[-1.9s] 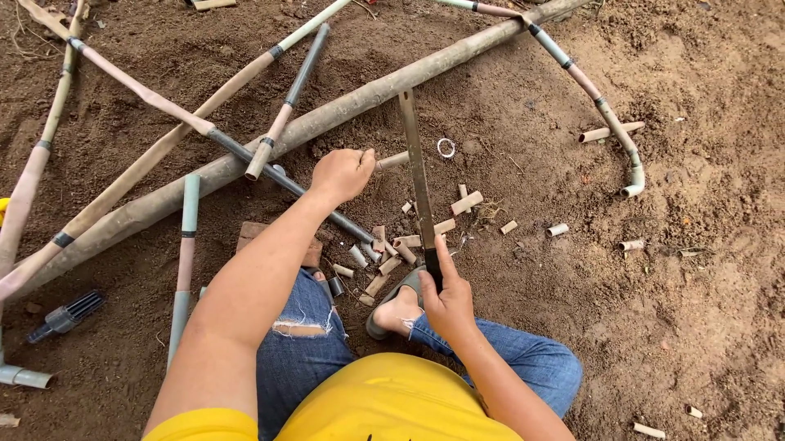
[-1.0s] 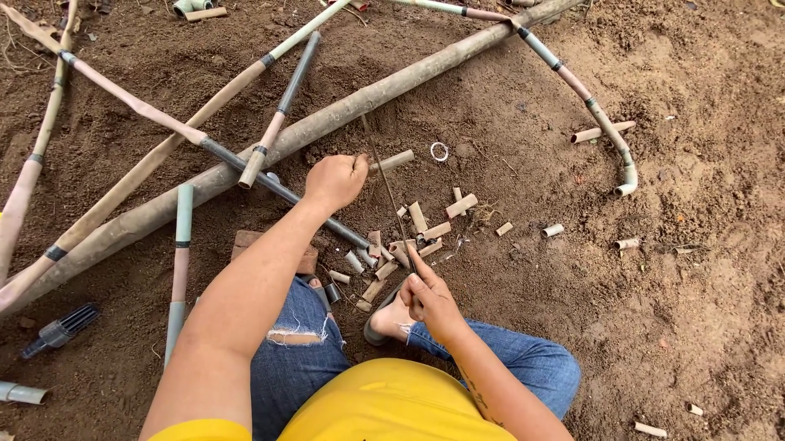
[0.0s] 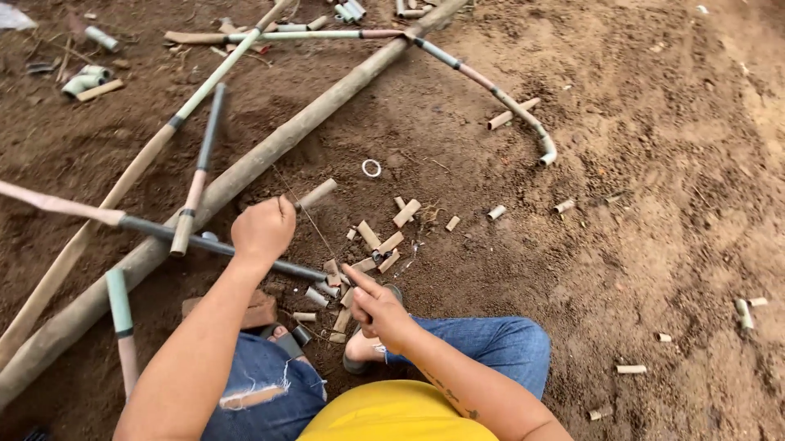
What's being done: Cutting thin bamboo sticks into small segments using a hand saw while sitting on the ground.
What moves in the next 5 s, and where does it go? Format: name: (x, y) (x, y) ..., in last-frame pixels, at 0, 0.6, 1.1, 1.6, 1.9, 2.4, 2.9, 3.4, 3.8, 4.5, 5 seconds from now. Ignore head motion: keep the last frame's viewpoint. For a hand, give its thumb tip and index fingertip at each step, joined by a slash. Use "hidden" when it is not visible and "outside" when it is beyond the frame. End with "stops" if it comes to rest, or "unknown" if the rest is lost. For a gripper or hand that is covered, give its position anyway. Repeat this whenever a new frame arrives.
hand saw blade with black handle: (321, 238) (327, 236) (325, 220) (313, 210) (317, 205) (316, 208) (319, 222) (330, 237) (335, 226) (323, 230) (327, 198)
short thin bamboo stick: (314, 195) (328, 206) (348, 222) (331, 203) (346, 218) (347, 222) (339, 240) (343, 251) (354, 243) (347, 243) (352, 224)
left hand: (283, 200)/(278, 225) (294, 210)/(296, 226) (315, 225)/(315, 239) (305, 207)/(302, 227) (316, 219)/(316, 232) (322, 223)/(317, 241) (316, 253)/(309, 250) (327, 261)/(316, 260) (335, 257)/(328, 247) (325, 261)/(317, 255) (314, 238)/(318, 227)
right hand: (356, 288)/(347, 263) (350, 271)/(341, 251) (352, 265)/(344, 243) (352, 275)/(343, 250) (353, 266)/(344, 246) (356, 266)/(348, 245) (357, 286)/(347, 265) (362, 299)/(355, 274) (371, 297)/(366, 260) (365, 302)/(358, 261) (367, 285)/(363, 244)

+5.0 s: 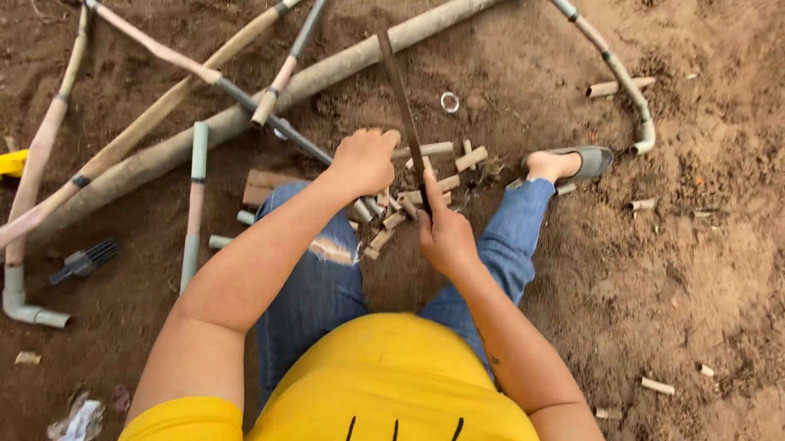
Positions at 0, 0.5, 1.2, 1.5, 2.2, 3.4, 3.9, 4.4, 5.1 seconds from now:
hand saw blade with black handle: (405, 116) (390, 111) (377, 114) (370, 113) (364, 132) (364, 132) (369, 132) (372, 143) (376, 150)
short thin bamboo stick: (423, 151) (404, 140) (394, 142) (387, 128) (368, 128) (357, 104) (374, 117) (361, 103) (360, 93)
left hand: (383, 158)/(388, 149) (378, 156)/(379, 153) (367, 154)/(365, 156) (367, 149)/(357, 154) (348, 147)/(337, 153) (349, 129)/(332, 133) (354, 139)/(344, 143) (345, 125)/(336, 130) (342, 114)/(333, 125)
right hand: (427, 214)/(431, 171) (404, 196)/(409, 158) (396, 200)/(398, 158) (398, 204)/(398, 162) (393, 211)/(387, 171) (405, 223)/(396, 180) (404, 219)/(398, 182) stops

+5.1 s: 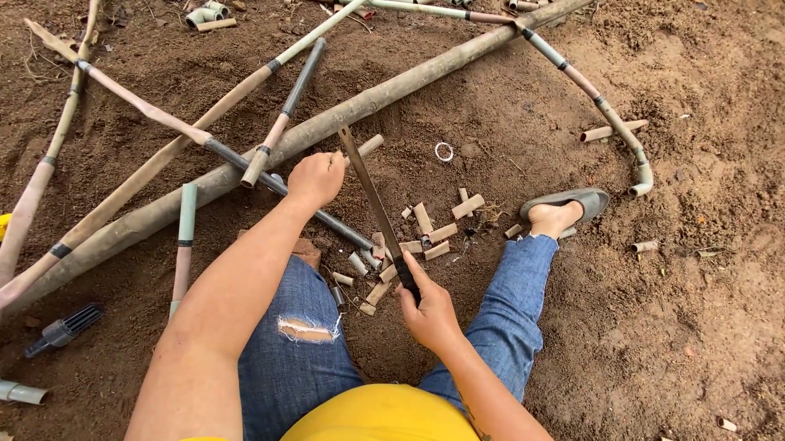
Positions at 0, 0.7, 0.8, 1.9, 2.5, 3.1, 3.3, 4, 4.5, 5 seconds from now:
hand saw blade with black handle: (378, 208) (375, 199) (372, 198) (374, 174) (371, 176) (377, 167) (376, 189) (375, 201) (372, 198) (375, 188)
short thin bamboo stick: (364, 149) (371, 152) (372, 153) (386, 164) (379, 165) (394, 176) (384, 167) (375, 157) (369, 163) (377, 160)
left hand: (345, 171)/(337, 179) (344, 155)/(339, 175) (344, 154)/(340, 176) (356, 158)/(356, 182) (352, 166)/(342, 187) (364, 169)/(351, 197) (353, 163)/(343, 198) (342, 158)/(338, 178) (337, 162)/(337, 192) (345, 163)/(345, 193)
right hand: (405, 284)/(403, 245) (411, 283)/(407, 247) (409, 283)/(404, 247) (408, 268)/(404, 226) (402, 274)/(395, 229) (405, 264)/(408, 222) (401, 276)/(408, 234) (405, 284)/(405, 236) (404, 285)/(403, 240) (405, 274)/(405, 228)

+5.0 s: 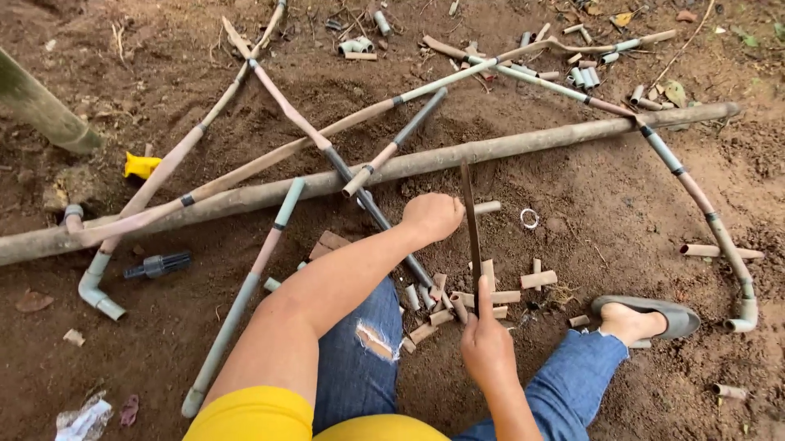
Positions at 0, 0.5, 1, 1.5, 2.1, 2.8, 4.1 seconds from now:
left hand: (454, 201)/(442, 227) (465, 207)/(451, 233) (451, 201)/(439, 222) (444, 202)/(431, 224) stops
right hand: (473, 323)/(487, 280) (475, 317)/(493, 278) (471, 335)/(489, 290) (472, 341)/(490, 299) (471, 340)/(488, 301) stops

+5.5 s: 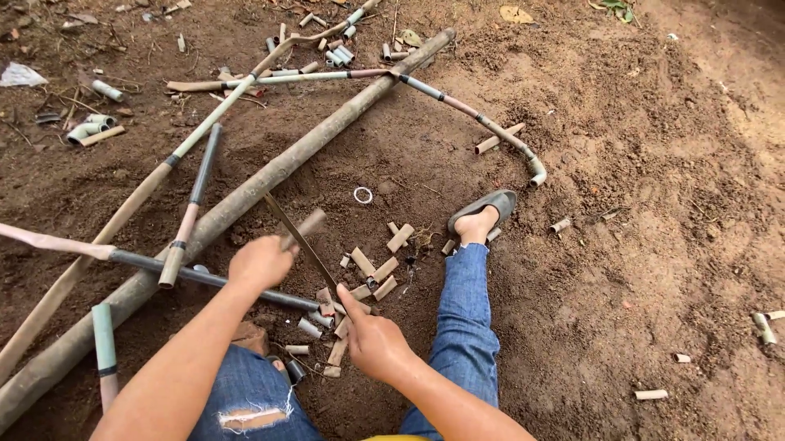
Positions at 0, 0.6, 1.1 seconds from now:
hand saw blade with black handle: (304, 245) (305, 241) (339, 241)
left hand: (293, 247)/(285, 266) (292, 251)/(286, 253) (300, 251)/(294, 247)
right hand: (352, 326)/(349, 285) (359, 318)/(348, 278) (370, 326)/(369, 281)

